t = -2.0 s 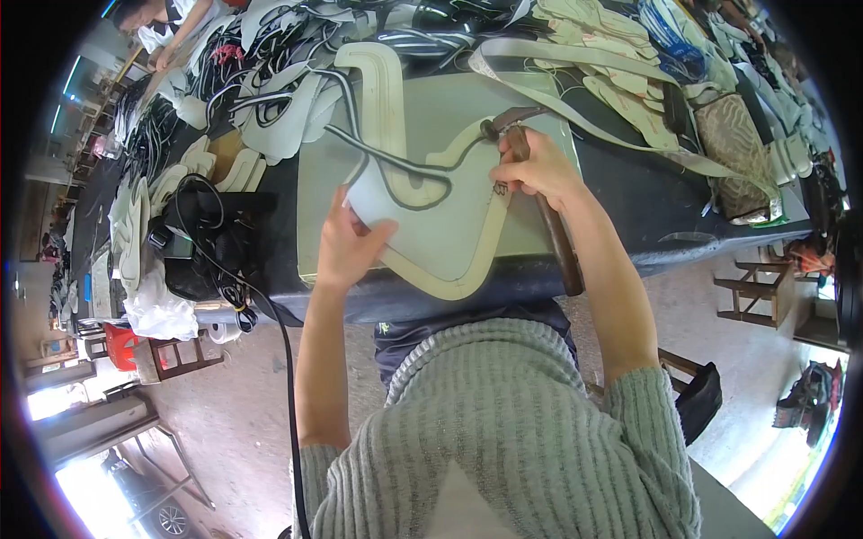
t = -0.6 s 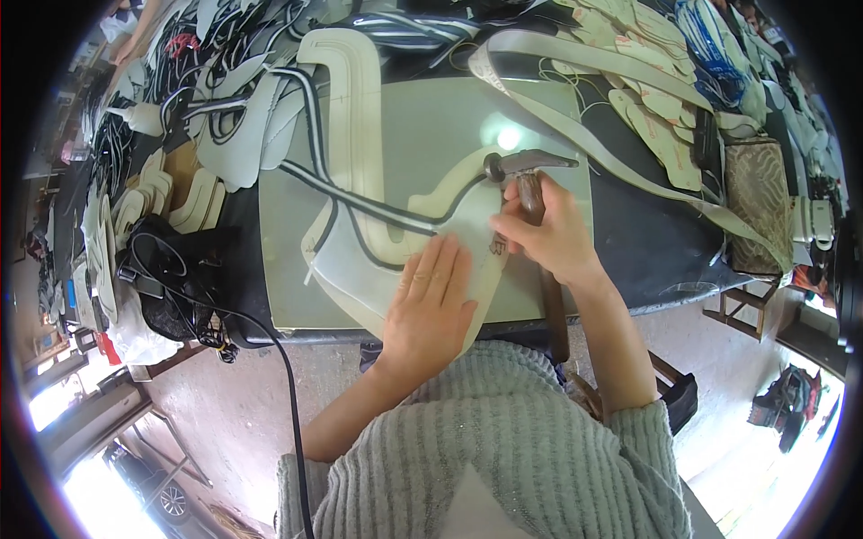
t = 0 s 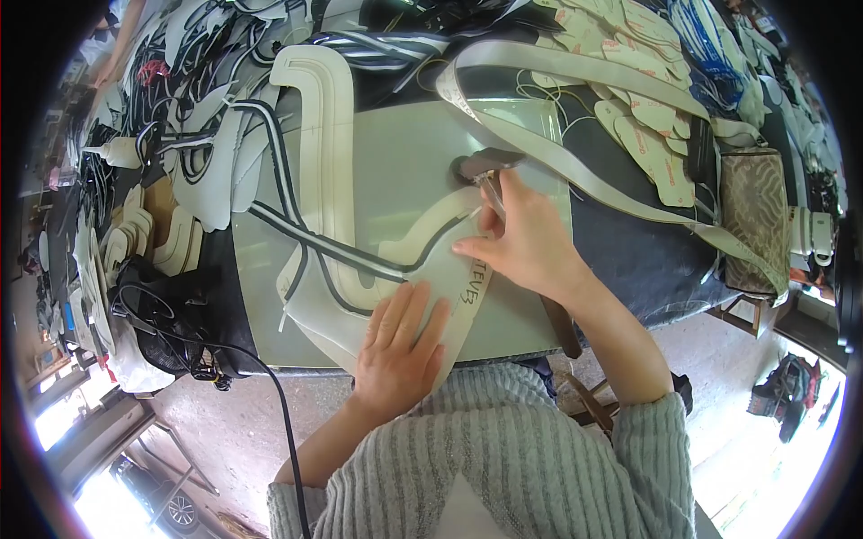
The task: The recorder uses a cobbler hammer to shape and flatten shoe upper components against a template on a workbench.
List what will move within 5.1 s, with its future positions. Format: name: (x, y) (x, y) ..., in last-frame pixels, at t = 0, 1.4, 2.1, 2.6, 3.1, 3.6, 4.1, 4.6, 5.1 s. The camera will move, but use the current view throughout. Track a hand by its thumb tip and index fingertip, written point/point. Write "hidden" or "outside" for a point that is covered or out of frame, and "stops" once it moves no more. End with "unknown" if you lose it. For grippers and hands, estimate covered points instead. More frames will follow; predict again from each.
cobbler hammer with wooden handle: (491, 172) (483, 231) (487, 222) (484, 221) (485, 212) (470, 222) (466, 226) (475, 215) (462, 225)
white shoe upper with striped trim: (357, 326) (409, 354) (410, 347) (414, 353) (414, 349) (411, 349) (363, 335) (360, 336) (352, 332)
left hand: (434, 346)/(443, 303) (435, 254)/(433, 228) (439, 241)/(444, 223) (433, 244)/(441, 216) (434, 248)/(446, 239) (439, 247)/(440, 239) (435, 250)/(439, 247) (432, 258)/(432, 256) (419, 263)/(408, 254)
right hand: (464, 247)/(488, 195) (490, 248)/(513, 244) (498, 238)/(519, 237) (495, 238)/(516, 234) (492, 233)/(515, 229) (497, 241)/(511, 234) (481, 246)/(499, 237) (480, 240)/(496, 230) (474, 241)/(497, 240)

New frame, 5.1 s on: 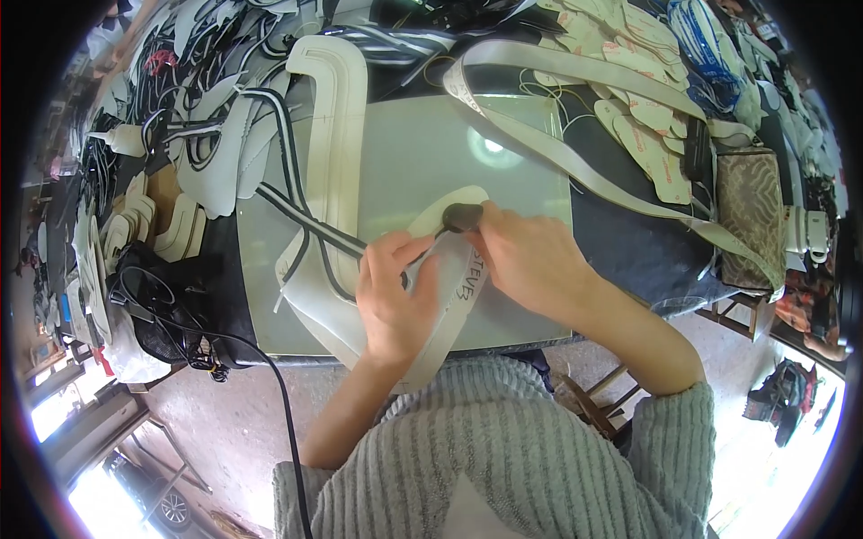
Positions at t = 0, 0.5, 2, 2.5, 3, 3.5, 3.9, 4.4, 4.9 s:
cobbler hammer with wooden handle: (464, 217) (454, 223) (457, 230) (446, 229) (445, 238) (436, 245) (441, 246) (430, 241) (431, 251)
white shoe upper with striped trim: (353, 321) (357, 325) (429, 324) (434, 313) (414, 335) (413, 337) (413, 338) (412, 337) (404, 333)
left hand: (421, 254)/(411, 244) (428, 256)/(427, 250) (419, 274)/(404, 255) (424, 272)/(411, 259) (410, 273)/(402, 251) (414, 274)/(417, 266) (411, 275)/(412, 263) (404, 291)/(414, 270) (395, 283)/(406, 271)
right hand: (476, 233)/(498, 232) (463, 239)/(487, 235) (462, 249)/(485, 246) (456, 254)/(477, 250) (457, 254)/(479, 251) (448, 262)/(472, 259) (452, 263)/(476, 258) (448, 269)/(463, 258) (449, 269)/(467, 259)

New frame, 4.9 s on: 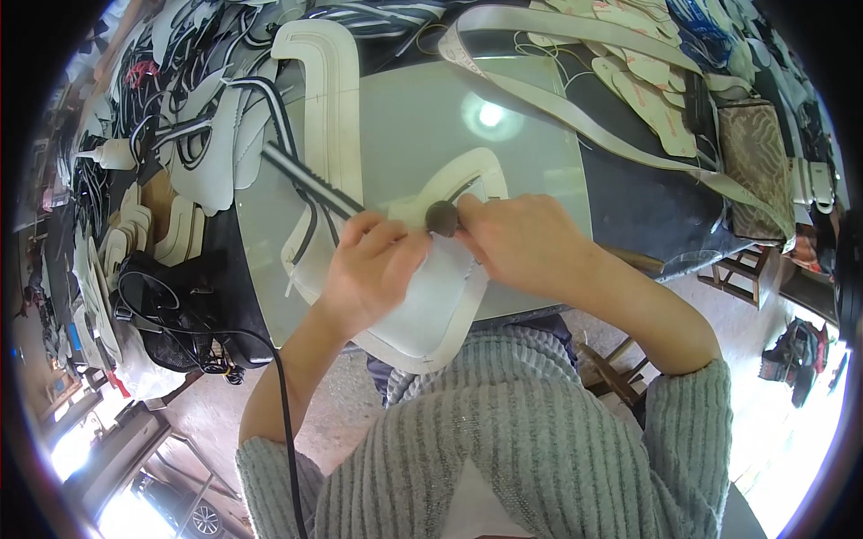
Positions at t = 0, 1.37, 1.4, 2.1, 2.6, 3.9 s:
cobbler hammer with wooden handle: (444, 218) (443, 237) (442, 237) (461, 217) (512, 129) (683, 276)
cream curved template marked BNSTEVE3: (336, 159) (342, 167) (341, 167) (340, 163) (333, 174) (320, 182)
white shoe upper with striped trim: (423, 307) (418, 310) (418, 310) (421, 307) (409, 297) (434, 302)
left hand: (408, 255)/(420, 240) (398, 260)/(408, 241) (398, 261)/(407, 241) (393, 256)/(407, 237) (291, 303)/(240, 293) (401, 313)/(401, 312)
right hand: (464, 235)/(481, 223) (450, 254)/(478, 240) (450, 252)/(478, 239) (451, 244)/(479, 233) (497, 160)/(516, 148) (596, 292)/(635, 274)

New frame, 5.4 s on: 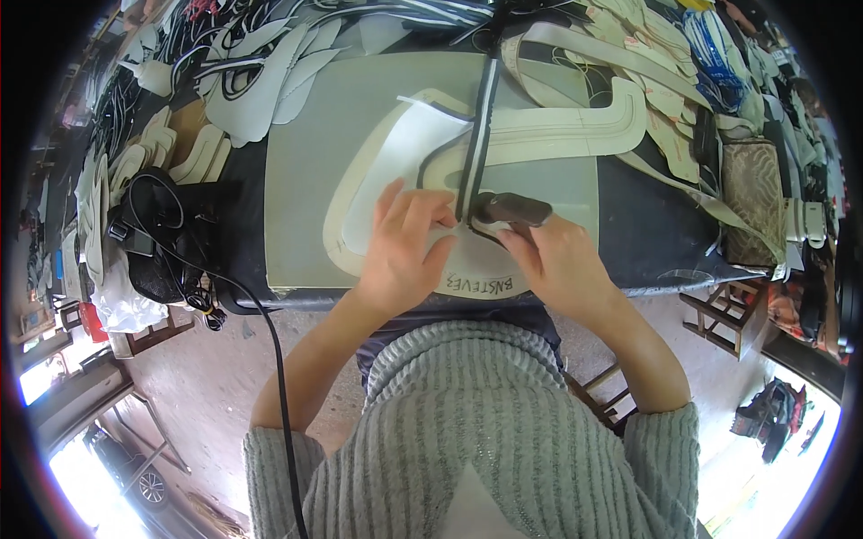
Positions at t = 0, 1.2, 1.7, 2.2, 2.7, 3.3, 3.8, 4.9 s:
cobbler hammer with wooden handle: (515, 210) (503, 234) (460, 223) (481, 237) (480, 238) (498, 261) (477, 248) (612, 249)
cream curved template marked BNSTEVE3: (506, 139) (509, 142) (508, 141) (507, 140) (506, 142) (512, 144) (512, 145) (499, 158)
white shoe upper with striped trim: (458, 256) (453, 262) (408, 186) (402, 200) (404, 203) (444, 266) (442, 270) (473, 299)
left hand: (444, 239)/(449, 199) (436, 257)/(445, 229) (433, 265)/(438, 252) (434, 261)/(443, 248) (437, 258)/(441, 247) (428, 244)/(443, 219) (418, 253)/(434, 235) (408, 178)/(393, 152)
right hand: (507, 233)/(510, 217) (495, 255)/(508, 237) (471, 239)/(495, 236) (484, 250)/(507, 250) (482, 251)/(503, 246) (505, 276)/(516, 264) (479, 271)/(501, 262) (598, 243)/(604, 231)

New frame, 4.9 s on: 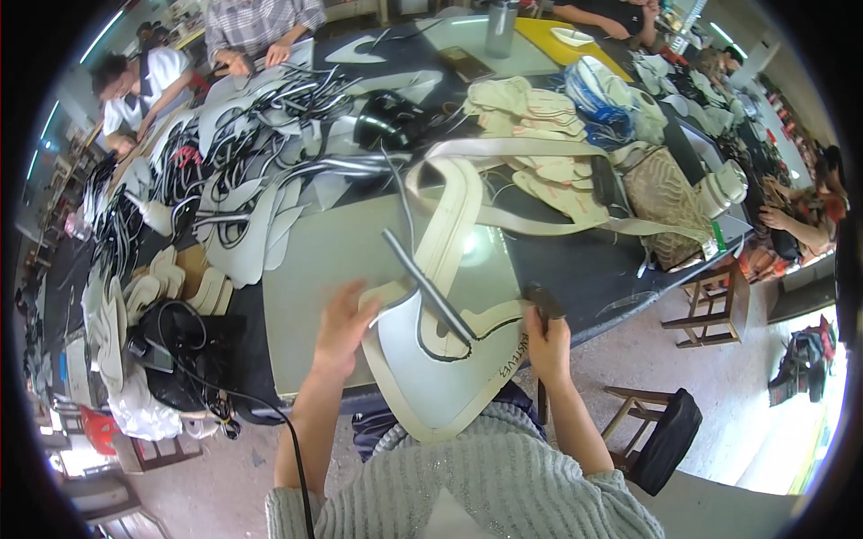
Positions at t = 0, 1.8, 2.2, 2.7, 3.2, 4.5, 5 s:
cobbler hammer with wooden handle: (543, 310) hidden (733, 245) (655, 243) (501, 260) (475, 310) (444, 310)
cream curved template marked BNSTEVE3: (438, 269) (361, 232) (318, 238) (364, 263) (360, 285) stops
white shoe upper with striped trim: (445, 384) (373, 390) (376, 376) (444, 338) (450, 342) (451, 346) (456, 350)
long beige handbag strap: (519, 224) (627, 136) (670, 222) (649, 215) stops
left hand: (371, 301)/(358, 283) (311, 293)/(293, 248) (297, 269)/(287, 248) (341, 302)/(332, 296) (353, 336)/(347, 334) (424, 346)/(425, 322) (434, 356)/(432, 329)
right hand: (529, 309)/(534, 298) (687, 80)/(695, 75) (722, 241)/(721, 243) (634, 250)/(627, 242) (500, 285)/(496, 267) (482, 325)/(495, 319) (456, 318)/(474, 311)

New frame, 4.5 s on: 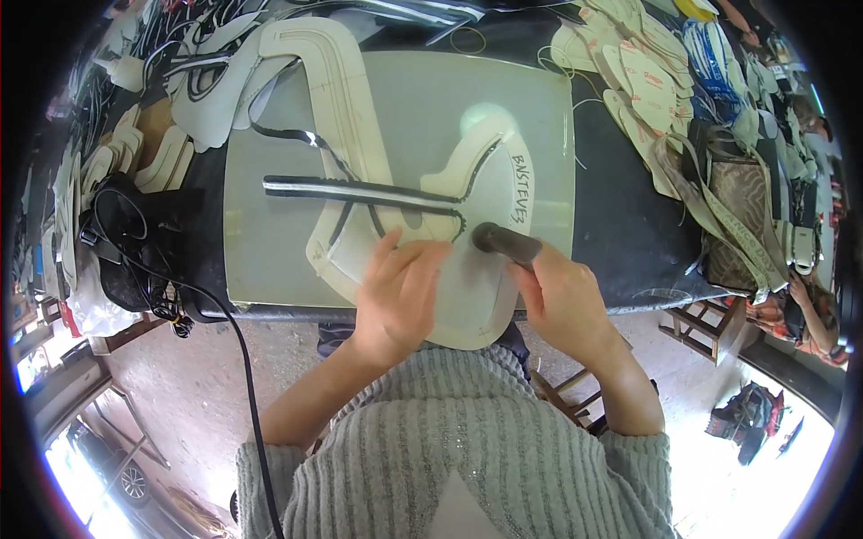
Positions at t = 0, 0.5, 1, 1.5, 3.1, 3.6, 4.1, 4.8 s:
cobbler hammer with wooden handle: (510, 244) (471, 234) (494, 232) (479, 240) (490, 259) (484, 268) (484, 269) (528, 258)
cream curved template marked BNSTEVE3: (367, 162) (363, 157) (360, 155) (363, 156) (375, 154) (375, 154) (375, 157) (397, 146)
white shoe upper with striped trim: (465, 283) (469, 290) (466, 287) (466, 289) (452, 292) (449, 294) (446, 295) (480, 276)
left hand: (428, 271)/(440, 241) (437, 287)/(446, 253) (435, 277)/(449, 252) (436, 280)/(445, 253) (410, 271)/(421, 248) (409, 288)/(424, 270) (393, 286)/(420, 274) (435, 272)/(459, 253)
right hand: (513, 267)/(531, 264) (486, 252)/(512, 249) (504, 256)/(534, 249) (496, 258)/(523, 260) (497, 280)/(518, 277) (478, 294)/(502, 293) (482, 295)/(506, 292) (519, 280)/(538, 283)

